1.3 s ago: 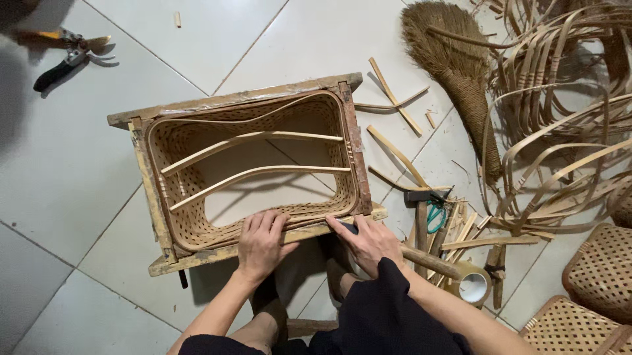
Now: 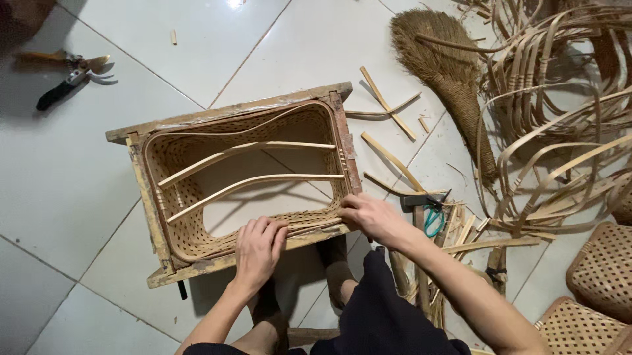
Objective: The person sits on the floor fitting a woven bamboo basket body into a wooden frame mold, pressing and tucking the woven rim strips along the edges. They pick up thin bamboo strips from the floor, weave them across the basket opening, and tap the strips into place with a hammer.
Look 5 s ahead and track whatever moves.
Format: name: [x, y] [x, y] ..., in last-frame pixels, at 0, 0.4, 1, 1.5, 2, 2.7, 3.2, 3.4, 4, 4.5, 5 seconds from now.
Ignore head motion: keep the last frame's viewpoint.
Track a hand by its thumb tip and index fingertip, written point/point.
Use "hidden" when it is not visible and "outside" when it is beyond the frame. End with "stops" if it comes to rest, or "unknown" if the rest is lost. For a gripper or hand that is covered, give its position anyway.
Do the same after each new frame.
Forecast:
thin curved bamboo strip: [397, 191] [397, 191] [397, 191] [397, 191] [397, 191] [399, 111] [315, 181] [315, 182] [313, 179] [311, 180] [307, 171]
left hand: [285, 231]/[283, 225] [289, 233]/[283, 226] [292, 252]/[285, 227] [295, 250]/[287, 226] [292, 251]/[287, 230] [297, 250]/[287, 230] [298, 247]/[287, 230] [299, 250]/[288, 232] [266, 125]/[258, 109] [262, 122]/[257, 114] [257, 126]/[254, 119]
right hand: [349, 221]/[340, 211] [344, 219]/[341, 214] [312, 228]/[311, 223] [311, 228]/[312, 223] [322, 225]/[311, 217] [390, 104]/[393, 94] [303, 104]/[301, 109] [296, 107]/[295, 113] [284, 109]/[292, 113] [288, 120]/[291, 120] [300, 145]/[302, 123]

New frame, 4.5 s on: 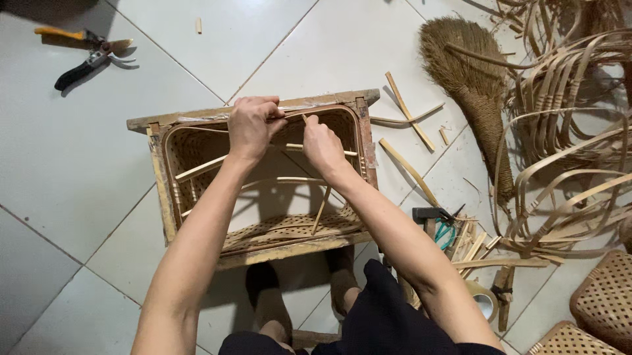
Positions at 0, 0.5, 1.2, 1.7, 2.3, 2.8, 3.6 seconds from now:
thin curved bamboo strip: [329, 187] [327, 180] [330, 175] stops
hammer with wooden handle: [430, 227] [430, 227] [434, 243] [411, 143] [389, 143] [409, 169] hidden
left hand: [282, 122]/[278, 115] [277, 126]/[274, 119] [303, 117]/[327, 107] [259, 132]/[287, 115] [262, 130]/[288, 113] [268, 132]/[287, 114] [277, 262]/[269, 233]
right hand: [308, 123]/[312, 123] [320, 150]/[323, 128] [419, 247]/[426, 237] [380, 159]/[393, 126] [380, 157]/[388, 124] [400, 190]/[411, 167] [386, 153]/[390, 136]

